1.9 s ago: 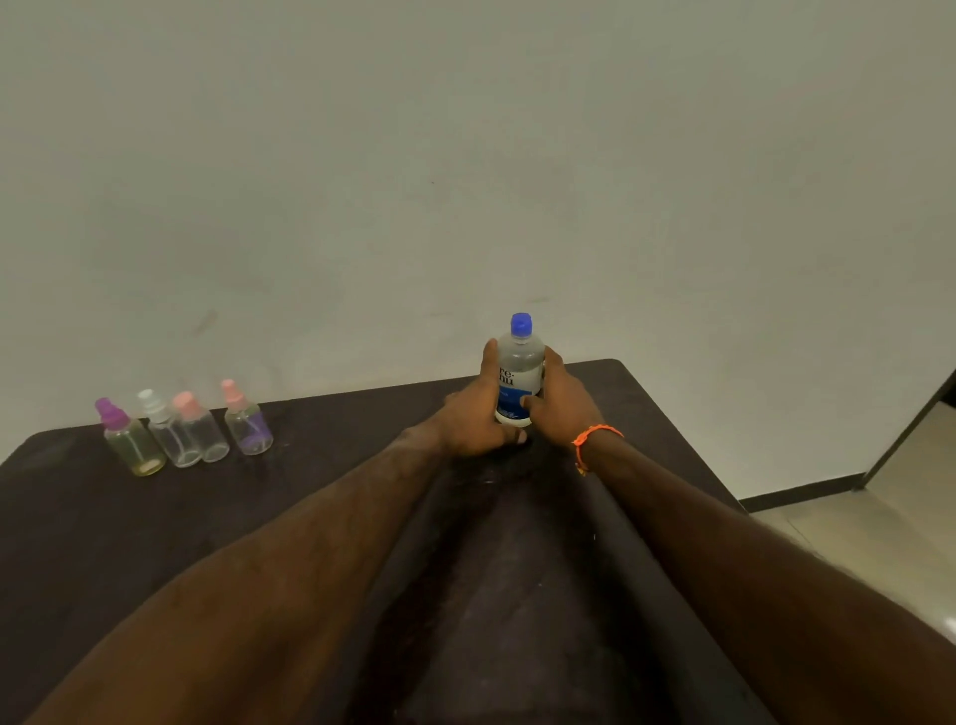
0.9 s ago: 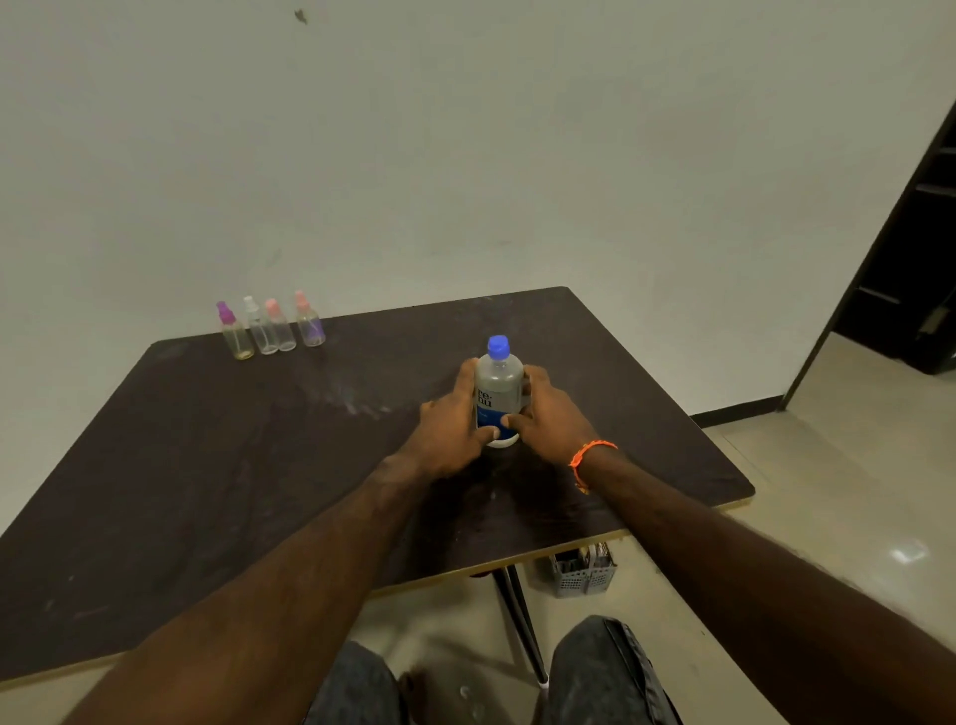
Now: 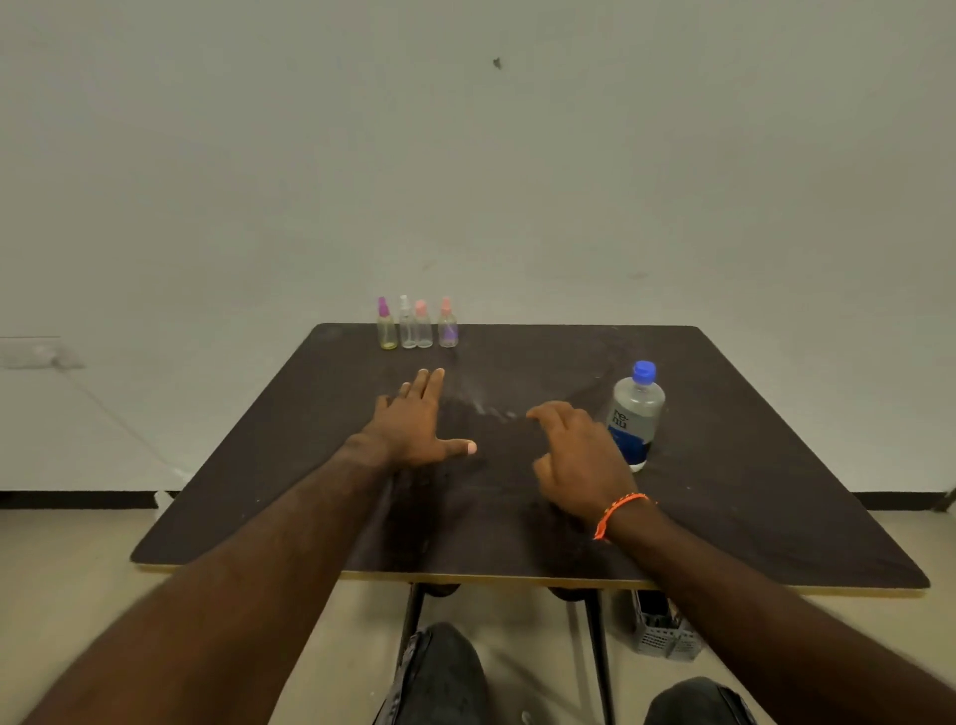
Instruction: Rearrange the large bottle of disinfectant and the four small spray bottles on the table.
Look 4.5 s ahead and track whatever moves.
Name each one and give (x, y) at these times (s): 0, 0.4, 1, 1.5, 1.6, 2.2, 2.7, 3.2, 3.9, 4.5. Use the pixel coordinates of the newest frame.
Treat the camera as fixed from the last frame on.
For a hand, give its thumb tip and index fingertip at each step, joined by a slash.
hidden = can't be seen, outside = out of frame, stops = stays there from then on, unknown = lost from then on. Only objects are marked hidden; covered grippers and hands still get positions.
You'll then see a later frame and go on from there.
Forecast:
small yellowish spray bottle with purple nozzle: (387, 327) (387, 327) (387, 327) (386, 327) (392, 331) (389, 365) (398, 420) (393, 420) (381, 425) hidden
small clear spray bottle with white nozzle: (406, 327) (406, 327) (406, 327) (405, 326) (407, 327) (408, 362) (422, 416) stops
small clear bottle with wide pink cap: (423, 329) (423, 329) (423, 329) (421, 326) (422, 326) (423, 355) (437, 408) (445, 411) stops
small clear spray bottle with purple print: (447, 329) (447, 329) (447, 329) (443, 328) (438, 330) (442, 360) (460, 413) (470, 415) (480, 417) (480, 417)
pink spray nozzle with dip tube: (445, 306) (445, 306) (445, 306) (443, 307) (437, 309) (440, 337) (459, 386) (471, 389) (479, 388) (479, 388)
wide pink cap: (421, 308) (421, 308) (421, 308) (419, 306) (420, 307) (419, 335) (435, 385) (444, 388) stops
white spray nozzle: (405, 305) (405, 305) (405, 305) (403, 304) (404, 305) (405, 340) (418, 393) stops
left hand: (477, 442)/(434, 365) (407, 434)/(359, 360) (386, 377)/(352, 326) (406, 337)/(388, 320) (411, 339)/(401, 321) (410, 374)/(408, 366) (423, 434)/(419, 423) (428, 433)/(417, 419) (405, 447)/(356, 387) (486, 431)/(452, 367)
right hand: (540, 460)/(530, 413) (461, 444)/(467, 382) (438, 363)/(449, 327) (424, 333)/(439, 311) (421, 333)/(428, 316) (422, 363)/(425, 348) (437, 419)/(438, 396) (447, 429)/(454, 397) (493, 440)/(503, 382) (583, 467)/(575, 436)

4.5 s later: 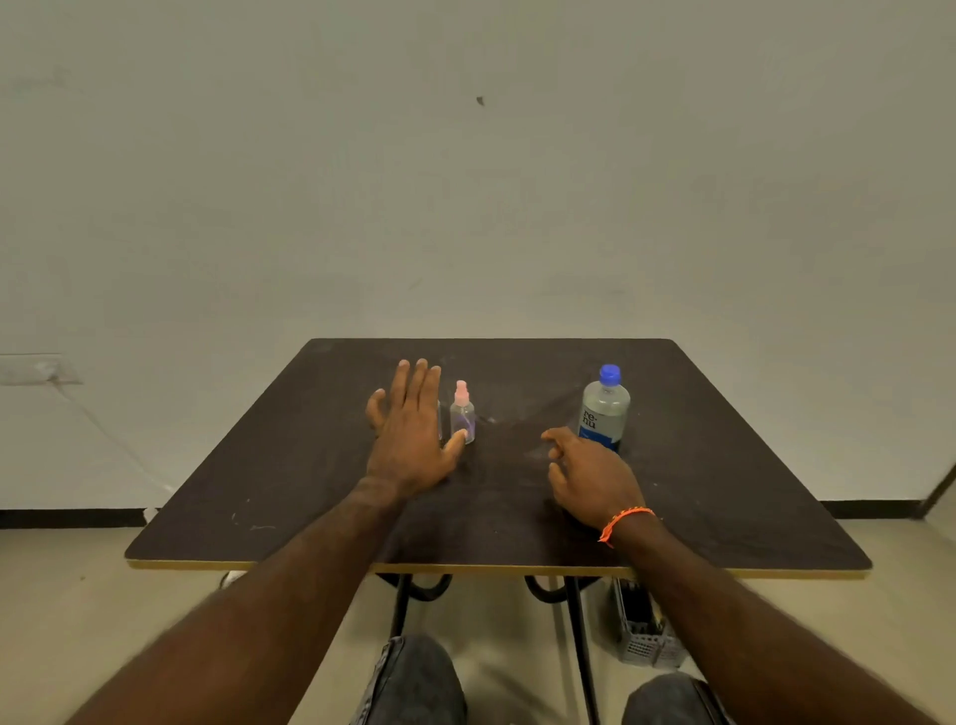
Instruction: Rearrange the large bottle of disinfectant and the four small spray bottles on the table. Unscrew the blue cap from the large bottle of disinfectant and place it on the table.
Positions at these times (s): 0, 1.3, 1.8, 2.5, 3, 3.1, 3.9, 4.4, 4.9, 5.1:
large clear disinfectant bottle with blue label: (603, 417) (603, 417) (603, 417) (602, 423) (593, 438) stops
left hand: (466, 429)/(435, 370) (377, 428)/(356, 403) (477, 432)/(440, 365) (627, 431)/(598, 387) (620, 439)/(591, 406) stops
right hand: (556, 462)/(549, 434) (517, 461)/(509, 441) (553, 457)/(542, 433) (636, 445)/(639, 398) (630, 440)/(622, 419) (624, 412)/(622, 402) (582, 381)/(597, 382) (581, 388)/(594, 384) (582, 384)/(588, 371) (589, 387)/(588, 387)

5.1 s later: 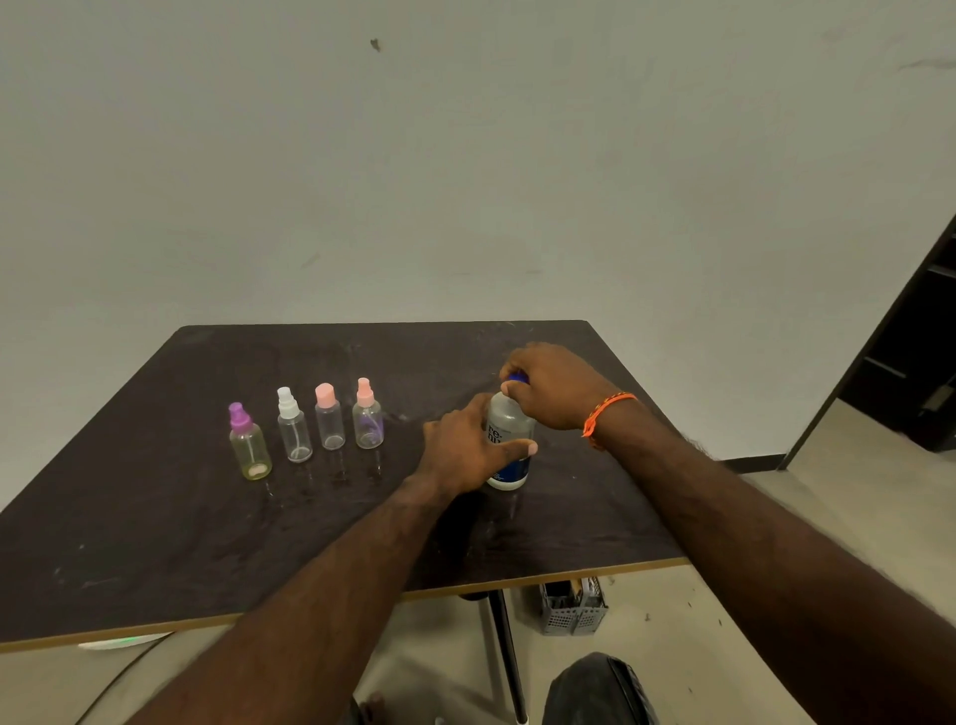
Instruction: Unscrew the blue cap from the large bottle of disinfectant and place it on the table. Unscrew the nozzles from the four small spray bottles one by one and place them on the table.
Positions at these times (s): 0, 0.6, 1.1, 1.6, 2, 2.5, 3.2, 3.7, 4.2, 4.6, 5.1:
large clear disinfectant bottle with blue label: (511, 438) (511, 437) (511, 438) (513, 435) (534, 401) (564, 372) stops
blue screw cap: (517, 378) (521, 382) (588, 411) (603, 447) stops
small clear spray bottle with purple print: (367, 422) (367, 422) (367, 422) (367, 422) (367, 422) (367, 422) (367, 422) (367, 422) (402, 440) (425, 469) (427, 469)
pink spray nozzle with dip tube: (364, 392) (364, 392) (364, 392) (364, 392) (364, 392) (364, 392) (364, 392) (364, 392) (404, 405) (423, 436) (423, 433)
left hand: (539, 438)/(506, 403) (537, 439)/(505, 402) (537, 439)/(504, 399) (536, 442)/(506, 400) (560, 406)/(533, 375) (585, 376)/(557, 354) (459, 353)/(440, 341) (365, 391)/(356, 390) (395, 413)/(399, 398) (435, 479)/(425, 438) (431, 475)/(418, 447)
right hand: (506, 384)/(505, 383) (523, 390)/(503, 382) (584, 424)/(586, 408) (571, 454)/(586, 403) (532, 429)/(546, 383) (564, 391)/(578, 360) (518, 409)/(518, 398) (377, 434)/(393, 386) (407, 437)/(412, 415) (425, 472)/(429, 446) (418, 440)/(426, 440)

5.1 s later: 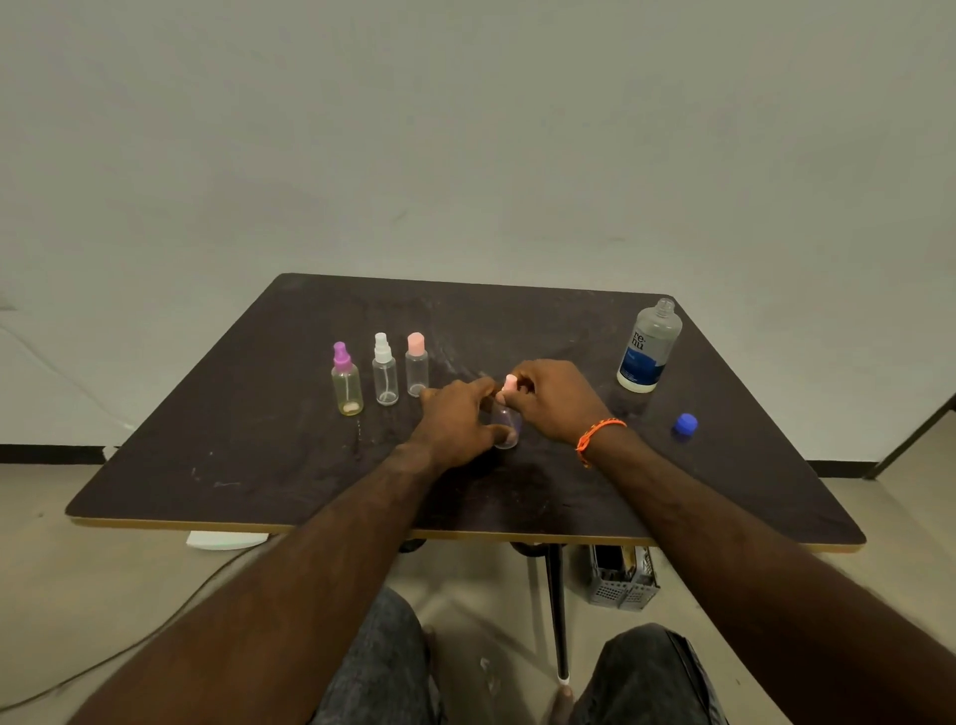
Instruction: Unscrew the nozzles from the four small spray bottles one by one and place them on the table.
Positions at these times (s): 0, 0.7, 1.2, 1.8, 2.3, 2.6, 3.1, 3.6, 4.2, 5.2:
small clear spray bottle with purple print: (506, 423) (505, 422) (506, 423) (507, 418) (510, 418) (522, 414) (524, 415) (524, 414) (497, 382) (494, 363)
pink spray nozzle with dip tube: (509, 387) (509, 388) (510, 385) (533, 348) (617, 396) (660, 422) (662, 434) stops
left hand: (511, 428)/(500, 402) (514, 435)/(505, 401) (512, 433)/(504, 403) (512, 434)/(502, 403) (516, 428)/(503, 394) (529, 423)/(515, 389) (528, 428)/(516, 393) (530, 425)/(516, 390) (499, 389)/(494, 367) (453, 342)/(438, 302)
right hand: (504, 393)/(511, 394) (513, 393)/(496, 374) (503, 387)/(503, 367) (546, 333)/(536, 326) (629, 394)/(631, 399) (655, 423)/(674, 425) (643, 434)/(677, 424) (638, 414)/(664, 409) (507, 380)/(508, 365) (503, 349)/(501, 325)

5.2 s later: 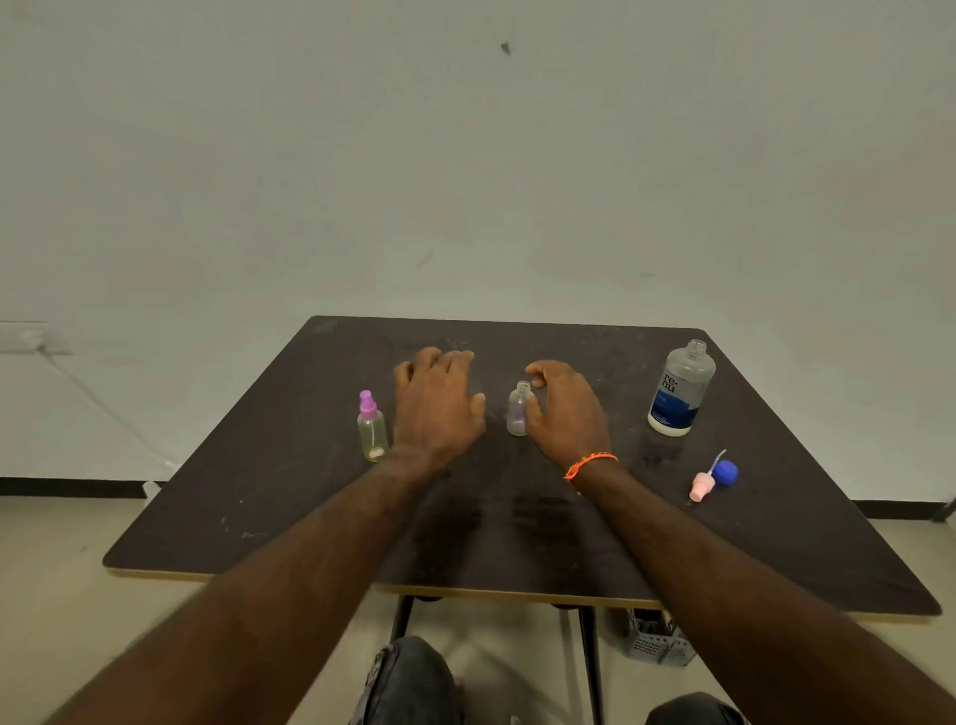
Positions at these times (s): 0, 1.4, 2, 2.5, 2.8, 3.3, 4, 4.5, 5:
wide pink cap: hidden (538, 440) (534, 451) (534, 448) (534, 451) (535, 451) (591, 437) (654, 463) (656, 466)
left hand: (478, 390)/(462, 350) (538, 474)/(530, 448) (538, 486)/(526, 464) (539, 488)/(528, 464) (535, 488)/(527, 464) (536, 489)/(527, 464) (537, 486)/(527, 461) (542, 488)/(530, 460) (527, 463)/(514, 443)
right hand: (528, 397)/(526, 372) (525, 449)/(542, 433) (528, 455)/(526, 436) (520, 451)/(531, 437) (524, 462)/(523, 434) (529, 457)/(521, 437) (585, 438)/(589, 424) (645, 466)/(661, 448) (548, 467)/(549, 453)

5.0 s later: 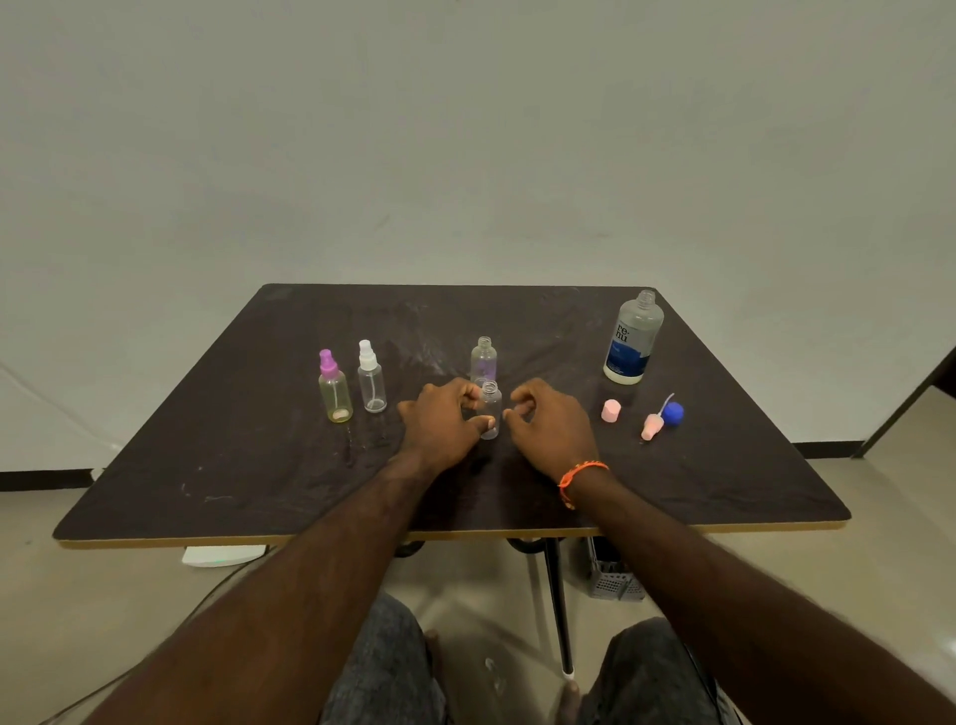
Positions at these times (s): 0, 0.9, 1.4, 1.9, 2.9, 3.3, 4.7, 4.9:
small clear spray bottle with white nozzle: (370, 381) (370, 381) (370, 381) (370, 381) (370, 383) (419, 401) (498, 417) (498, 418)
small clear bottle with wide pink cap: (488, 411) (450, 365) (442, 374) (448, 368) stops
white spray nozzle: (366, 354) (366, 354) (366, 354) (366, 354) (368, 351) (421, 366) (501, 386) (500, 383)
left hand: (490, 413)/(477, 395) (453, 372)/(433, 354) (443, 388)/(424, 348) (438, 386)/(432, 346) (373, 358)/(363, 353) (419, 374)/(416, 365) (504, 430)/(492, 399) (504, 431)/(494, 402)
right hand: (510, 414)/(510, 402) (477, 398)/(466, 373) (470, 405)/(466, 371) (460, 390)/(451, 379) (381, 388)/(382, 352) (422, 391)/(423, 370) (498, 395)/(496, 386) (490, 393)/(509, 392)

